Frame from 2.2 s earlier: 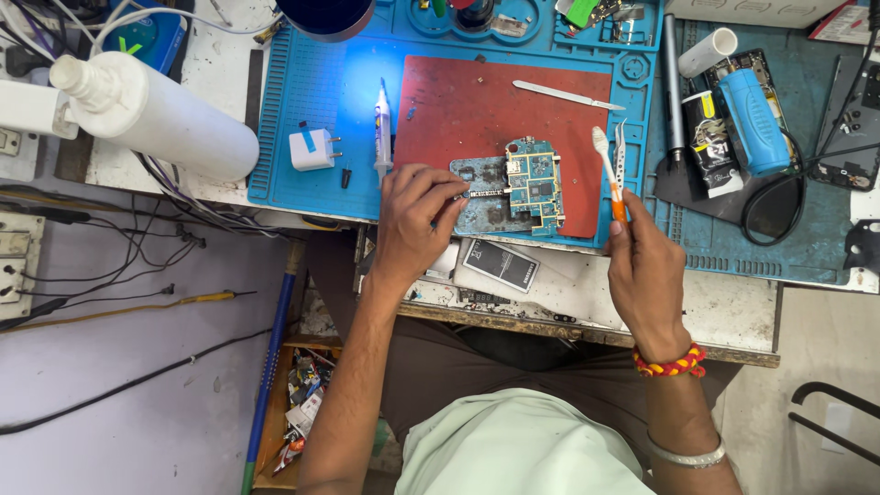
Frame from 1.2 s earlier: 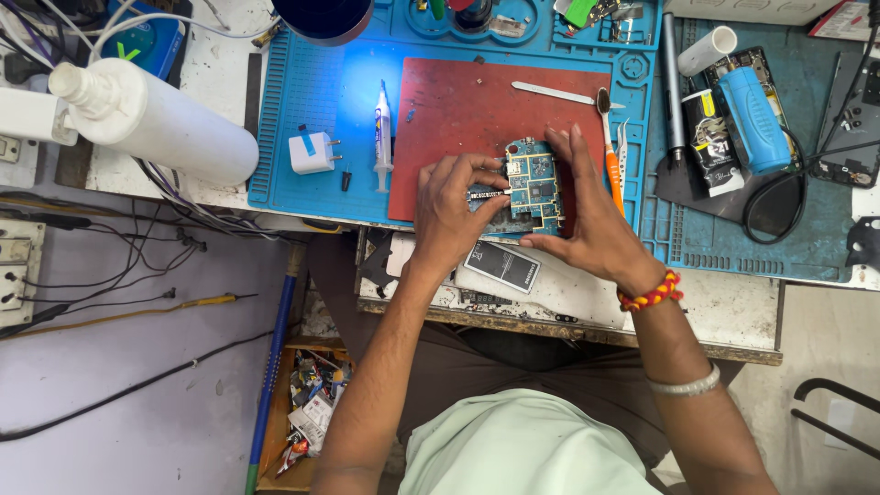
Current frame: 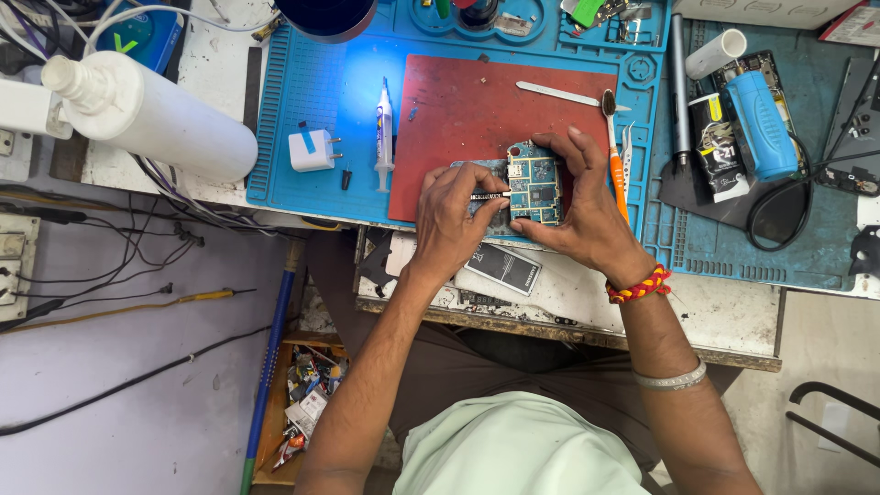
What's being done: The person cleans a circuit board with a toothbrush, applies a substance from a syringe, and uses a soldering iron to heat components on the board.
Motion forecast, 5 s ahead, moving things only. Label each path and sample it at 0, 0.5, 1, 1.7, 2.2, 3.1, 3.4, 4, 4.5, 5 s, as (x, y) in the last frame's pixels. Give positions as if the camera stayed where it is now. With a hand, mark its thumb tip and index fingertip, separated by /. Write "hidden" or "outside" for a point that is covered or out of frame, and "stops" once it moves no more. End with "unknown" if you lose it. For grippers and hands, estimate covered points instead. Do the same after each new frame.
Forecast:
green phone circuit board: (533, 184) (534, 185) (533, 187) (534, 189) (542, 180) (632, 198) (621, 203) (559, 205) (533, 199) (528, 198)
blue-grey metal circuit board holder: (499, 197) (499, 197) (499, 197) (499, 197) (499, 197) (512, 201) (513, 186) (507, 180) (525, 182) (520, 179)
left hand: (509, 199)/(493, 185) (507, 200)/(489, 186) (507, 201)/(486, 189) (505, 203)/(487, 188) (510, 203)/(485, 178) (575, 227)/(500, 153) (531, 254)/(526, 130) (518, 255)/(480, 126) (535, 259)/(491, 126) (535, 241)/(510, 134)
right hand: (514, 228)/(569, 128) (513, 229)/(562, 148) (513, 230)/(553, 158) (515, 229)/(554, 159) (526, 215)/(592, 150) (647, 214)/(732, 160) (620, 218)/(720, 156) (546, 238)/(627, 149) (524, 234)/(599, 137) (604, 190)/(621, 163)

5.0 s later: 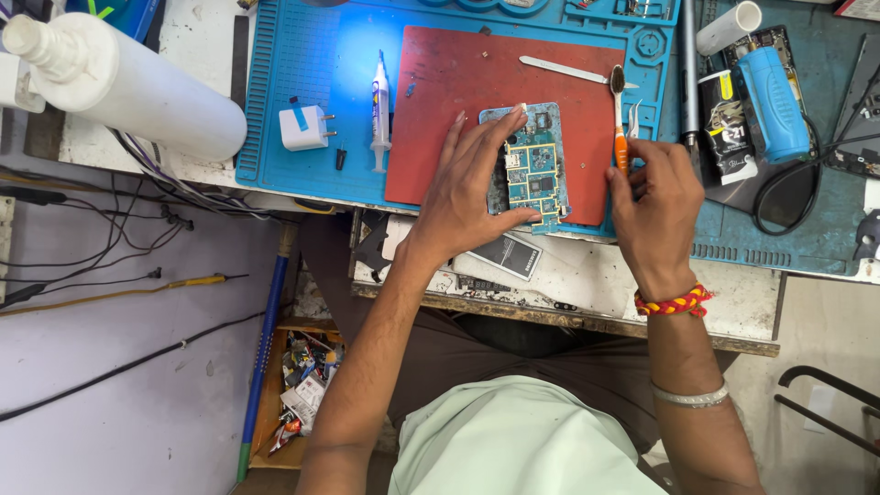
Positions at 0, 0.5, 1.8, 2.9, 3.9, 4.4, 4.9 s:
orange and white toothbrush: (622, 146) (610, 240) (574, 228) (570, 216) (572, 217) (574, 219) (651, 246)
right hand: (610, 171)/(628, 143) (625, 260)/(615, 226) (576, 251)/(575, 215) (578, 239)/(576, 204) (584, 239)/(578, 205) (577, 239)/(573, 206) (648, 262)/(649, 228)

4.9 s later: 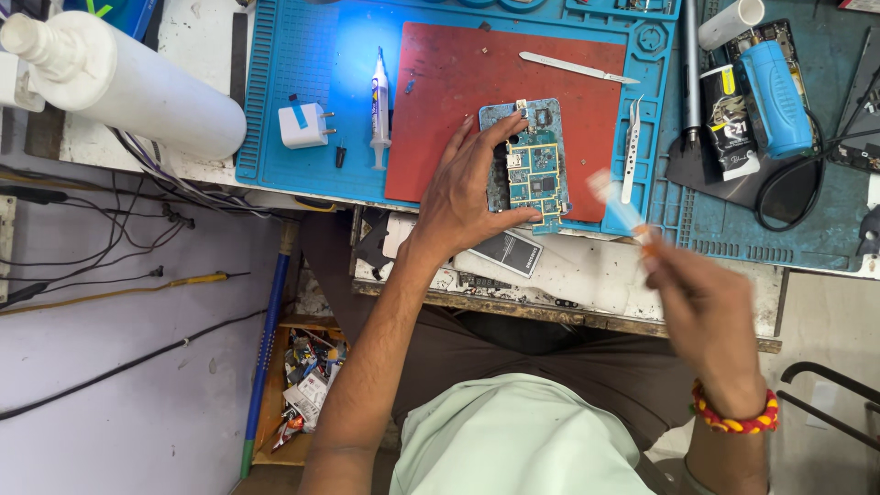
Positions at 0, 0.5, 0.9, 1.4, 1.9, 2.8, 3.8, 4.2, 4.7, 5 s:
orange and white toothbrush: (649, 245) (581, 234) (584, 257) (575, 244) (583, 263) (579, 269) (579, 262) (600, 268) (597, 200) (620, 165)
right hand: (647, 260)/(647, 226) (581, 258)/(571, 213) (585, 282)/(575, 234) (573, 266)/(569, 222) (581, 281)/(577, 238) (573, 288)/(574, 244) (575, 281)/(577, 238) (590, 282)/(609, 240) (571, 220)/(610, 176) (598, 187)/(630, 139)

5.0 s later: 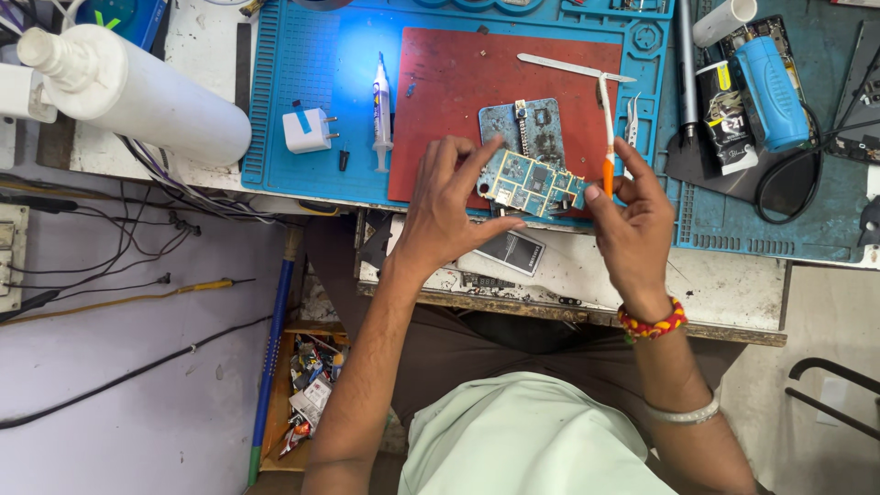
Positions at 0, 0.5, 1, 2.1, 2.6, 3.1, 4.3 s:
orange and white toothbrush: (609, 165) (612, 158) (568, 207) (592, 210) (585, 214) (645, 180) (655, 163)
syringe with purple label: (381, 113) (381, 113) (381, 113) (381, 113) (381, 113) (381, 113) (364, 106)
left hand: (523, 232)/(499, 135) (528, 223)/(517, 154) (527, 218)/(517, 157) (527, 218)/(515, 161) (526, 218)/(514, 160) (525, 221)/(515, 164) (376, 114)/(350, 86)
right hand: (589, 188)/(619, 139) (596, 177)/(620, 131) (565, 232)/(565, 187) (588, 240)/(589, 189) (583, 244)/(581, 195) (636, 205)/(639, 161) (591, 280)/(591, 257)

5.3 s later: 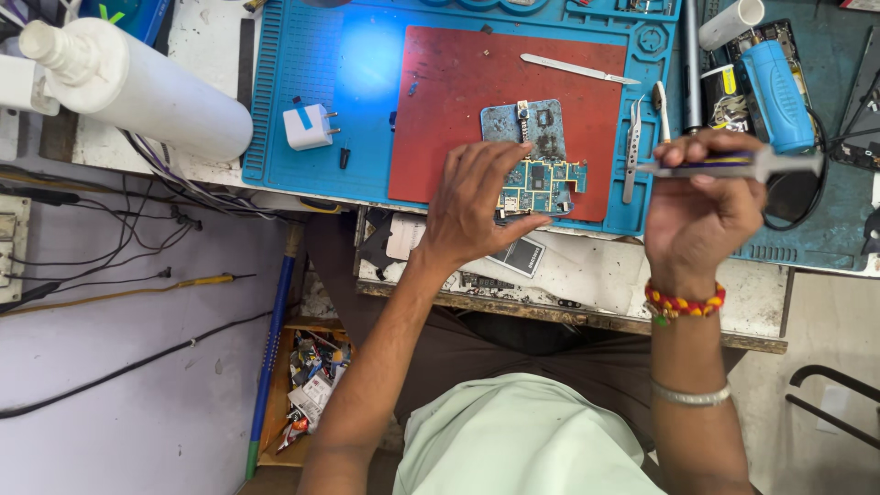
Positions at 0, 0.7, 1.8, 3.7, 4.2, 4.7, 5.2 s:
syringe with purple label: (729, 166) (633, 144) (621, 147) (373, 106) (368, 112) stops
left hand: (552, 225)/(529, 145) (547, 217)/(523, 139) (549, 218)/(523, 140) (388, 121)/(364, 114) (486, 160)/(470, 137) (534, 218)/(513, 148) (524, 212)/(511, 142)
right hand: (711, 175)/(716, 148) (720, 109)/(640, 166) (688, 111)/(627, 166) (846, 121)/(874, 90) unknown

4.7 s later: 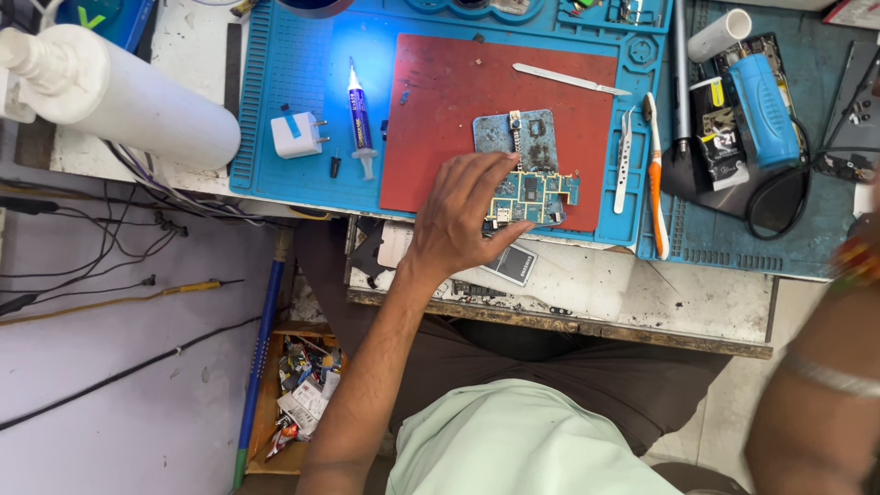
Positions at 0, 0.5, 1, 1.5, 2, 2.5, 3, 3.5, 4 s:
dark corded soldering iron: hidden (663, 217) (650, 233) (642, 237) (634, 240) stops
right hand: (873, 142)/outside (611, 195)/(618, 180) (591, 212)/(594, 191) (579, 212)/(583, 192) (576, 217)/(576, 197) stops

